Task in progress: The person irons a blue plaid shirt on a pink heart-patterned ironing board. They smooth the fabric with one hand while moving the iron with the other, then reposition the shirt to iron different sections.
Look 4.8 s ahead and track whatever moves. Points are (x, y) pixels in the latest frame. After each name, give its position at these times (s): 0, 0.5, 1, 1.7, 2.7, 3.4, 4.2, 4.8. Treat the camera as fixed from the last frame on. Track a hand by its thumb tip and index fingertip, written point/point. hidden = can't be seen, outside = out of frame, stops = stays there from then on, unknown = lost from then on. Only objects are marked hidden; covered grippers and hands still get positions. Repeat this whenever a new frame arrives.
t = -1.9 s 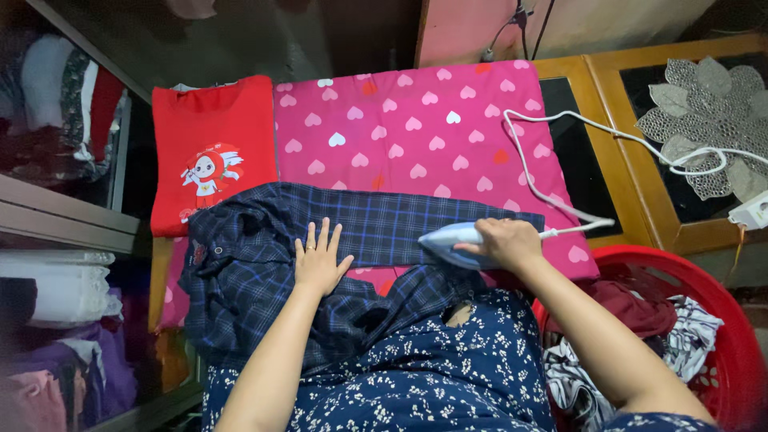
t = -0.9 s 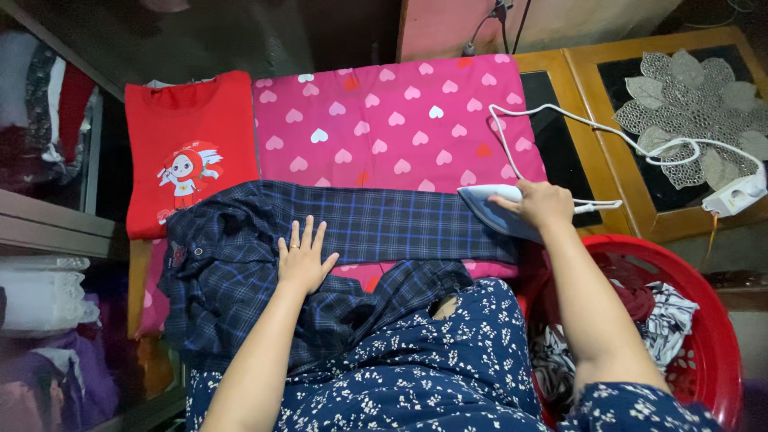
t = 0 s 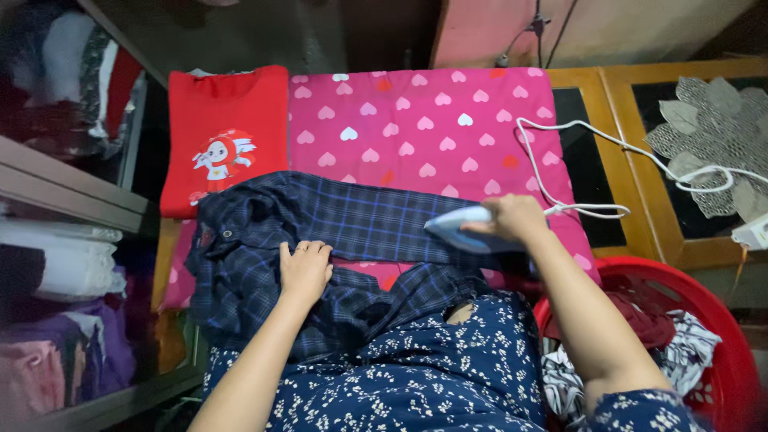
blue and white iron: (473, 228) (423, 203) (382, 222) (339, 223) (325, 226) (323, 219) (426, 224) (376, 217)
left hand: (329, 267)/(327, 247) (322, 270)/(327, 257) (306, 222)/(302, 197) (314, 272)/(312, 264) stops
right hand: (464, 230)/(488, 211) (405, 202)/(434, 186) (371, 225)/(394, 206) (334, 207)/(346, 187) (318, 214)/(323, 188) (315, 205)/(320, 181) (418, 211)/(434, 197) (364, 211)/(382, 197)

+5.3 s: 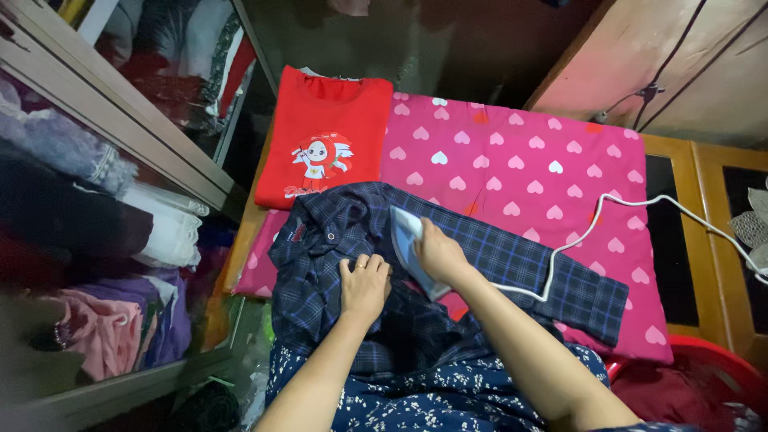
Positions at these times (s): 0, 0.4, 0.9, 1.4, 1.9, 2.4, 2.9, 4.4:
blue and white iron: (415, 250) (406, 241) (410, 230) (523, 263) (500, 275) (473, 255) (450, 210) (411, 223)
right hand: (415, 241)/(425, 218) (406, 234)/(417, 211) (409, 223)/(420, 196) (524, 248)/(534, 228) (484, 280)/(484, 254) (461, 261)/(462, 236) (433, 207)/(443, 187) (401, 207)/(416, 193)

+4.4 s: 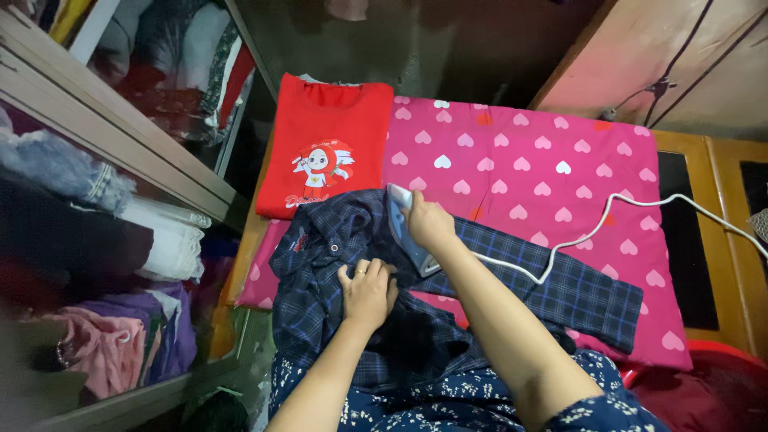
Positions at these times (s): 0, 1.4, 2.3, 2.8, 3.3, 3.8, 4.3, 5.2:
blue and white iron: (410, 228) (648, 282) (691, 276) (691, 276) (691, 276) (691, 276) (691, 276) (666, 267)
blue plaid shirt: (388, 276) (399, 267) (401, 269) (407, 280) (411, 267) (406, 269) (414, 278) (408, 278)
left hand: (393, 281)/(392, 270) (446, 251)/(432, 212) (367, 195)/(360, 170) (373, 225)/(377, 206) (333, 242)/(344, 228) (387, 251)/(392, 247) (388, 274)/(400, 262) (424, 256)/(420, 216)
right hand: (401, 210)/(417, 196) (617, 277)/(632, 255) (615, 272)/(616, 260) (630, 291)/(617, 276) (621, 313)/(618, 291) (622, 297)/(618, 287) (621, 312)/(617, 286) (659, 260)/(677, 244)

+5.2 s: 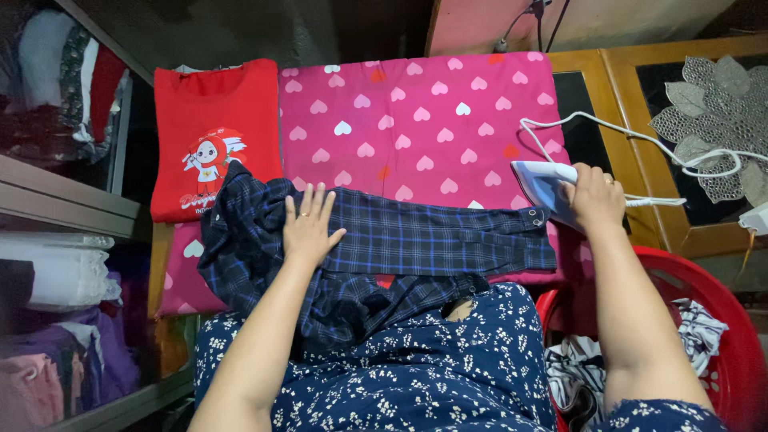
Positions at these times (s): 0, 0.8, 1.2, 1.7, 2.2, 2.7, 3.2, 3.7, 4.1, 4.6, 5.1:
blue and white iron: (559, 192) (468, 214) (463, 261) (482, 237) (373, 271) (350, 276) (269, 286) (377, 286) (286, 268) (331, 283) (391, 251)
left hand: (343, 231)/(330, 192) (388, 272)/(387, 228) (387, 273)/(384, 229) (363, 272)/(364, 243) (305, 272)/(303, 255) (301, 268)/(292, 246) (285, 270)/(279, 238) (308, 259)/(322, 235) (304, 244)/(302, 210) (307, 240)/(308, 208) (357, 261)/(349, 225)
right hand: (562, 186)/(575, 168) (450, 211)/(482, 200) (456, 274)/(473, 250) (470, 228)/(498, 214) (386, 259)/(409, 237) (379, 259)/(401, 230) (312, 259)/(336, 232) (403, 247)/(431, 241) (341, 232)/(353, 213) (379, 247)/(386, 225) (412, 220)/(423, 202)

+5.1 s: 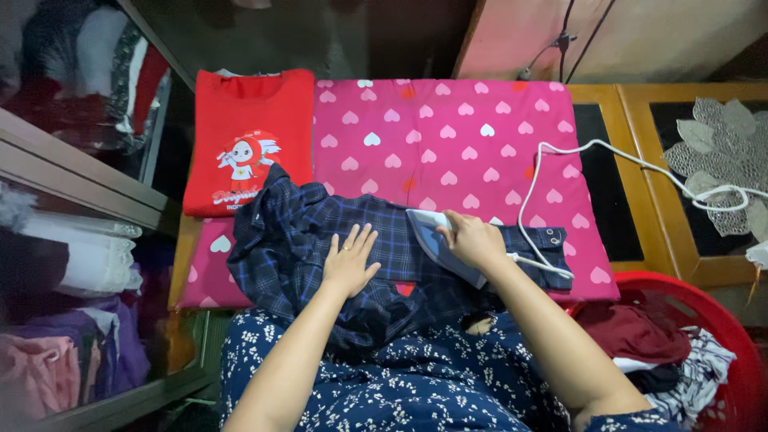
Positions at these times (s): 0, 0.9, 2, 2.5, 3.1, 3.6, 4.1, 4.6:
blue and white iron: (444, 244) (583, 190) (607, 209) stops
blue plaid shirt: (348, 258) (356, 258) (373, 257) (385, 245) (405, 164) (418, 260) (408, 269) (416, 270)
left hand: (378, 266)/(373, 231) (340, 270)/(335, 255) (276, 154)/(287, 167) (267, 141)/(265, 119) (226, 74)/(214, 38) (259, 247)/(256, 231) (267, 243)/(273, 233) (356, 194)/(362, 170)
right hand: (438, 229)/(448, 212) (550, 187)/(572, 150) (522, 284)/(524, 260) (530, 235)/(519, 219) (596, 143)/(603, 127) (586, 276)/(568, 262) (537, 255)/(552, 233) (495, 257)/(521, 218)

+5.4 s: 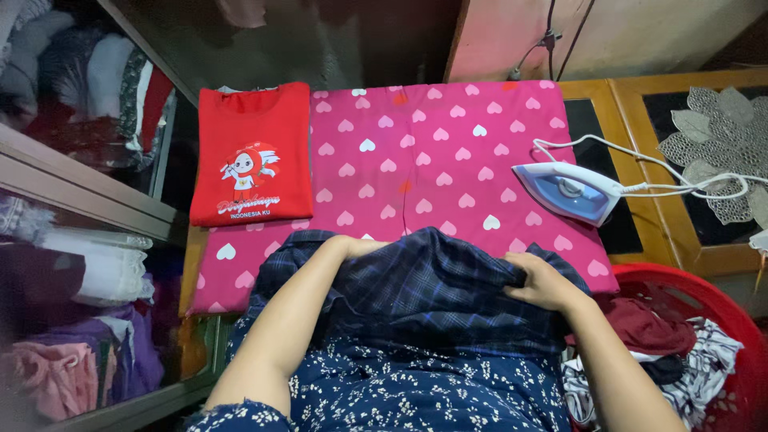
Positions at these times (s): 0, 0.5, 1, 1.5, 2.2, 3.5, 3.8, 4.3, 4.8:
blue plaid shirt: (426, 288) (427, 248) (418, 189) (414, 190) (407, 210) (387, 202) (389, 208) (395, 211) (404, 175)
left hand: (393, 247)/(388, 258) (343, 138)/(330, 120) (331, 193)/(322, 160) (302, 267)/(301, 246) (275, 189)/(270, 177) (226, 144)/(218, 131) (292, 138)/(280, 119) (303, 134)/(277, 128) (292, 66)/(275, 57)
right hand: (506, 292)/(498, 262) (523, 239)/(513, 213) (469, 222)/(478, 185) (514, 270)/(510, 258) (511, 211)/(515, 191) (454, 195)/(459, 171) (480, 153)/(490, 133) (506, 140)/(508, 131) (532, 63)/(550, 47)

